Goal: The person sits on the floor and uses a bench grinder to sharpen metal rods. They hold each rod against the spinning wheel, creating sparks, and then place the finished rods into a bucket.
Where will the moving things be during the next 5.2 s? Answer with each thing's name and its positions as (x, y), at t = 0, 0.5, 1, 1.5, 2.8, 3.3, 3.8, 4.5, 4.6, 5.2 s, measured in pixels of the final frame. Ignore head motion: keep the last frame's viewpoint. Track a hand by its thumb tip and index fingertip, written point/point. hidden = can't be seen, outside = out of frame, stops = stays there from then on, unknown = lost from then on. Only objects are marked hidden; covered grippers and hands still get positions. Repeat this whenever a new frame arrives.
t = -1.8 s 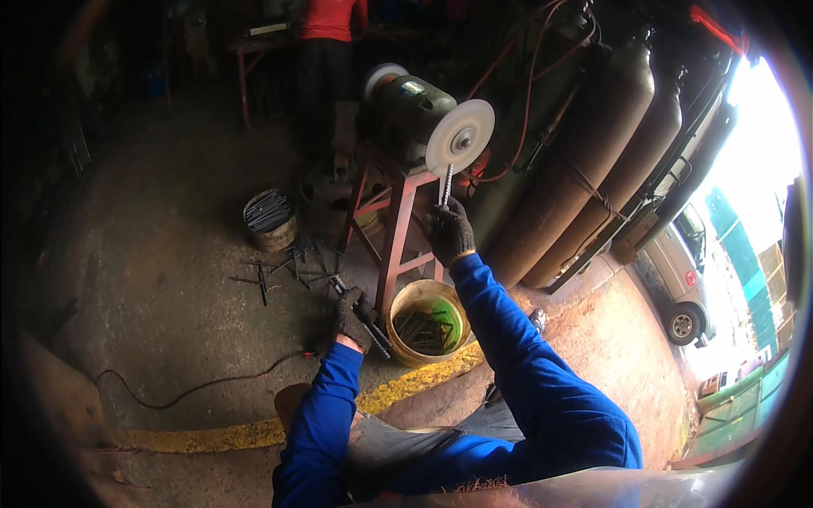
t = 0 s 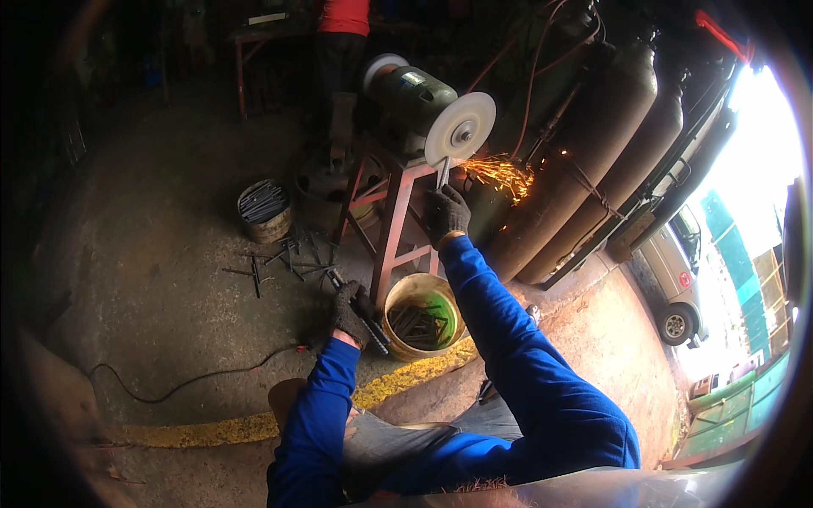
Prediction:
short ribbed steel rod: (443, 177) (444, 178) (446, 175) hidden hidden (419, 328) hidden hidden hidden hidden
short ribbed steel rod: hidden hidden hidden hidden hidden hidden (450, 341) (467, 329) (470, 324) (504, 290)
bunch of steel rods: (360, 312) (357, 312) (358, 311) (367, 307) (396, 342) (383, 358) (408, 362) (383, 350) (374, 349) (367, 346)
left hand: (357, 283)/(357, 292) (354, 282)/(354, 292) (356, 280)/(354, 293) (376, 286)/(380, 289) (408, 353)/(404, 342) (406, 340)/(402, 341) (434, 352)/(429, 354) (387, 323)/(395, 330) (375, 320)/(384, 328) (355, 314)/(367, 318)
right hand: (436, 193)/(441, 184) (433, 197)/(433, 188) (439, 193)/(438, 186) (429, 296)/(424, 287) (445, 335)/(421, 347) (445, 350)/(440, 343) (449, 347)/(439, 347) (465, 340)/(458, 345) (464, 341)/(458, 345) (495, 308)/(496, 300)

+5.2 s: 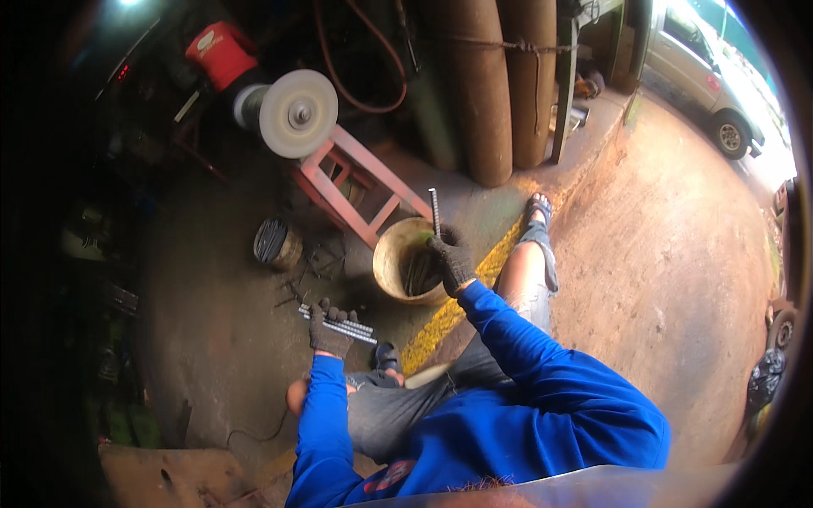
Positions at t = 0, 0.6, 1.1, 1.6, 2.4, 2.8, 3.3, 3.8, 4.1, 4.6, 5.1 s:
short ribbed steel rod: (436, 215) (365, 149) (335, 147) (316, 151) (325, 146) (320, 146) (328, 143) (318, 149) stops
bunch of steel rods: (338, 325) (383, 309) (357, 304) (385, 315) (382, 312) (376, 314) (380, 310) (373, 313) stops
left hand: (316, 305)/(326, 304) (394, 301)/(390, 301) (364, 287)/(363, 287) (392, 305)/(387, 304) (391, 308)/(388, 305) (387, 310)/(384, 307) (391, 308)/(388, 304) (384, 311)/(381, 307) stops
right hand: (432, 238)/(435, 227) (372, 168)/(370, 167) (337, 180)/(337, 177) (314, 176)/(315, 176) (327, 179)/(326, 177) (321, 183)/(322, 179) (331, 178)/(330, 173) (319, 180)/(322, 178) stops

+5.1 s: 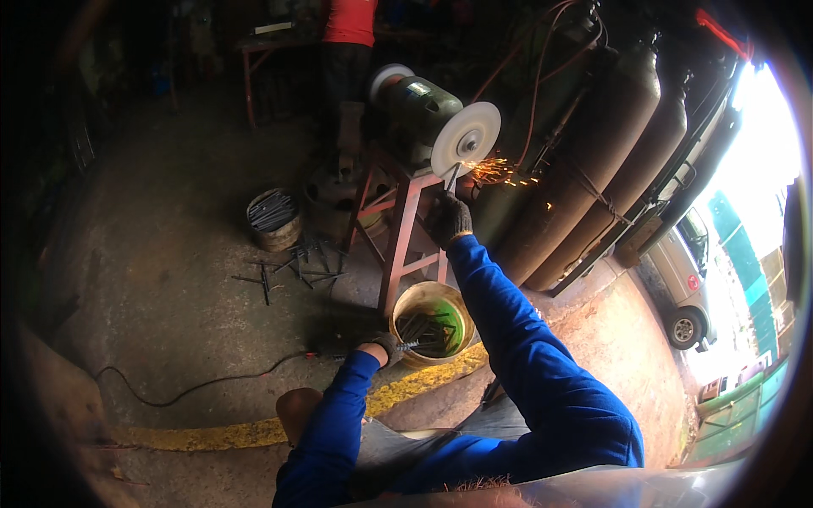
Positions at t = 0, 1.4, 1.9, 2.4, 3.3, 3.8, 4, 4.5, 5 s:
right hand: (435, 205)/(434, 203) (440, 211)/(438, 201) (441, 213)/(443, 204) (439, 220)/(441, 209) (441, 214)/(441, 213) (454, 202)/(450, 201) (445, 219)/(441, 217) (439, 209)/(439, 211) (456, 200)/(453, 200)

